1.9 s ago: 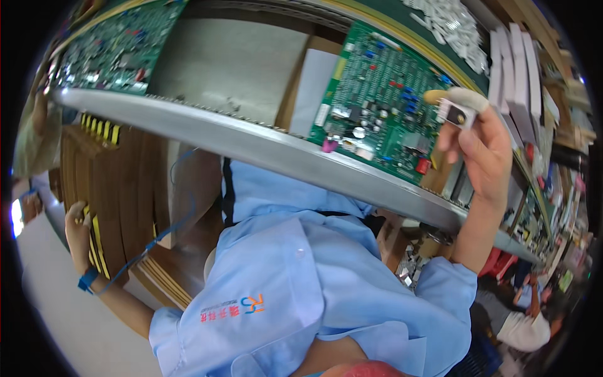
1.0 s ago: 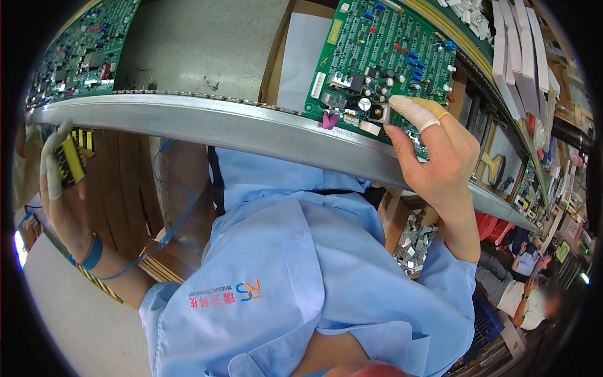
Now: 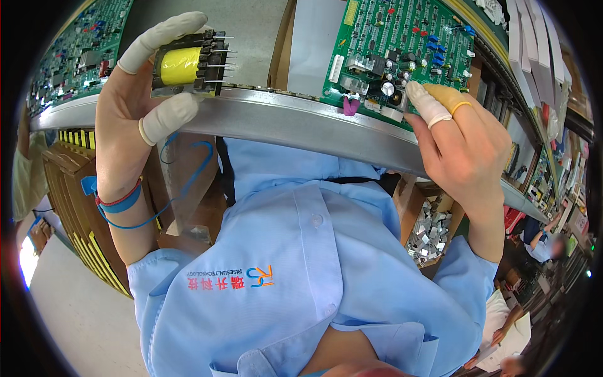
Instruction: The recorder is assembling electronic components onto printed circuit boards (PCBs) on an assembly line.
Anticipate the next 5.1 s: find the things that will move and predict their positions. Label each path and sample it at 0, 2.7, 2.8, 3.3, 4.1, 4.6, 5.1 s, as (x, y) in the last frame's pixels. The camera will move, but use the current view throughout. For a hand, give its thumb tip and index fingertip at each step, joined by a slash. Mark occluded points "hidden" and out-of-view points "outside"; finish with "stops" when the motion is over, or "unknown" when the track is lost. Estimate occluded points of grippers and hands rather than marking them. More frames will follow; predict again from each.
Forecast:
green circuit board: (400, 57) (400, 57) (400, 57) (403, 74) (478, 92) (519, 138) (528, 143)
green circuit board: (92, 52) (92, 52) (92, 52) (110, 40) (189, 17) (366, 39) (367, 40)
yellow transformer: (188, 65) (526, 173) stops
left hand: (194, 107)/(186, 24) (422, 91)/(431, 76) (407, 75)/(417, 51) (75, 52)/(78, 34) (135, 38)/(144, 1) (336, 37)/(369, 2) outside

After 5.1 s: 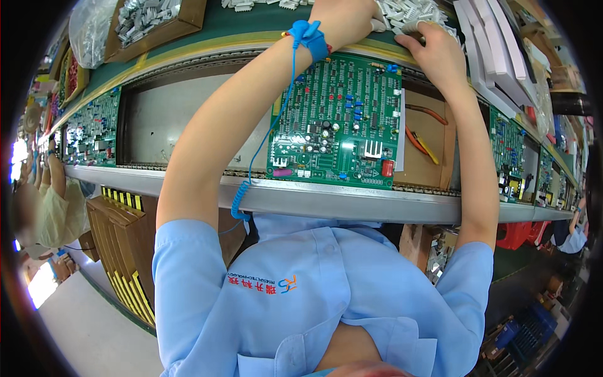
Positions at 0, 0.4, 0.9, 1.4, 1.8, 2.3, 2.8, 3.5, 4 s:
short white connector: hidden (345, 10) (245, 99) (257, 147) (272, 152) (281, 155) stops
black cube relay: hidden hidden hidden hidden hidden hidden hidden (539, 69) (314, 148)
left hand: (382, 24)/(374, 21) (346, 16)/(342, 6) (254, 106)/(245, 110) (262, 144)/(254, 147) (273, 148)/(258, 150) (248, 134)/(237, 149) (246, 109)/(242, 121) (246, 97)/(245, 104) (242, 103)/(240, 98)
right hand: (406, 35)/(412, 32) (401, 34)/(406, 34) (331, 49)/(336, 49) (330, 54)/(333, 45) (389, 82)/(388, 69) (540, 74)/(545, 71) (527, 80)/(529, 67) (532, 78)/(536, 66) (332, 158)/(321, 139)

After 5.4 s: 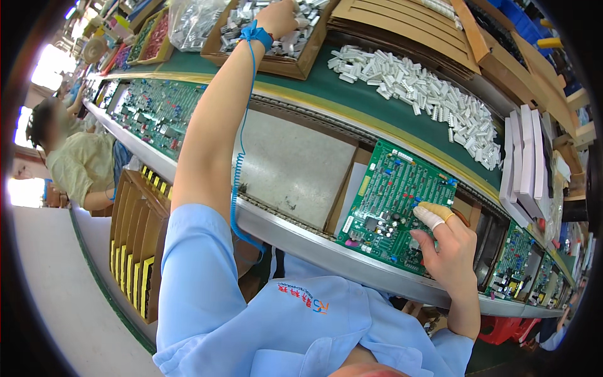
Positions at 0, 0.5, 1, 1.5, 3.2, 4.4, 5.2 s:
small gray metal component: hidden (317, 37) (373, 210) (364, 226) hidden (372, 239) (372, 239)
silver heat sink with black chip: hidden hidden hidden hidden hidden (500, 324) (402, 252)
left hand: (298, 20)/(292, 18) (314, 34)/(316, 27) (358, 205)/(370, 197) (348, 219)/(363, 213) unknown
right hand: (416, 233)/(420, 213) (424, 230)/(427, 212) (442, 207)/(444, 192) (446, 208)/(449, 199) unknown

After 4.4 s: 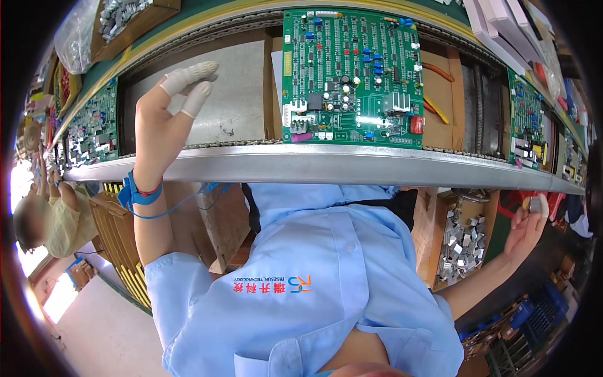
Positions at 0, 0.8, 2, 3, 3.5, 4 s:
silver heat sink with black chip: (534, 205) (358, 122) (352, 124) (367, 125) stops
left hand: (204, 88)/(209, 66) (184, 104)/(187, 83) (192, 108)/(195, 89) (217, 50)/(222, 28) (223, 52)/(229, 29) (201, 31)/(208, 11)
right hand: (536, 213)/(539, 194) (375, 133)/(356, 105) (370, 135)/(358, 106) unknown

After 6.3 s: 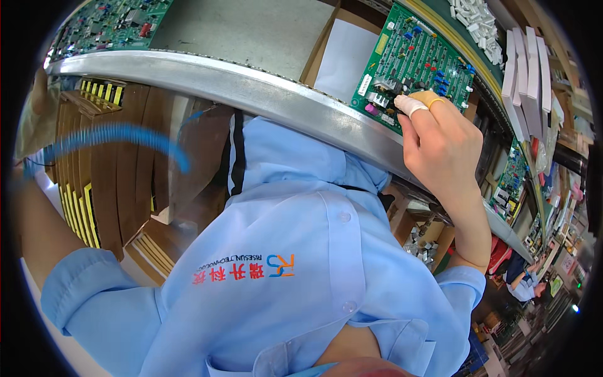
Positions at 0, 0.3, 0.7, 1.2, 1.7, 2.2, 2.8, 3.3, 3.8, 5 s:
white rectangular component: hidden hidden hidden (408, 125) (405, 121) (413, 133) (419, 133) (419, 133) (419, 133) hidden
yellow transformer: hidden hidden hidden hidden hidden hidden hidden (92, 190) (30, 178) (450, 128)
right hand: (412, 124)/(407, 108) (409, 125)/(403, 109) (467, 106)/(469, 81) (491, 178)/(494, 165) (473, 189)/(475, 177) (465, 196)/(469, 184) (474, 151)/(472, 139) (484, 88)/(479, 72) (507, 92)/(503, 77) unknown

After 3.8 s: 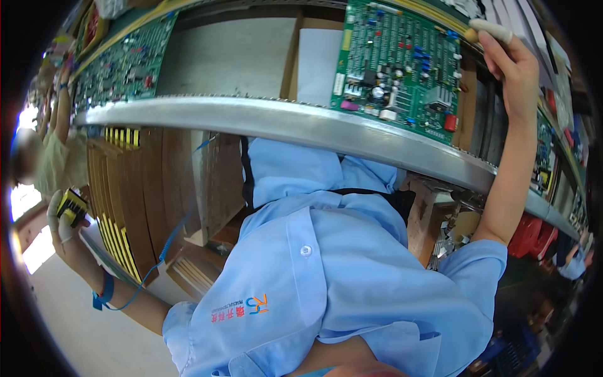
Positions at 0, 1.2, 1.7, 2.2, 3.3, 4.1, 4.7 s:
green circuit board: (400, 68) (400, 68) (400, 68) (400, 68) (398, 66) (502, 112) (529, 136)
green circuit board: (139, 61) (139, 61) (139, 61) (139, 61) (166, 67) (253, 50) (321, 48)
green circuit board: (99, 80) hidden hidden hidden (100, 85) (170, 56) (212, 54)
yellow transformer: (72, 206) (421, 97) (422, 100) hidden hidden hidden hidden
left hand: (66, 212)/(63, 192) (397, 104)/(456, 72) (408, 109)/(454, 57) (412, 93)/(411, 92) (121, 63)/(117, 50) (182, 43)/(186, 19) outside

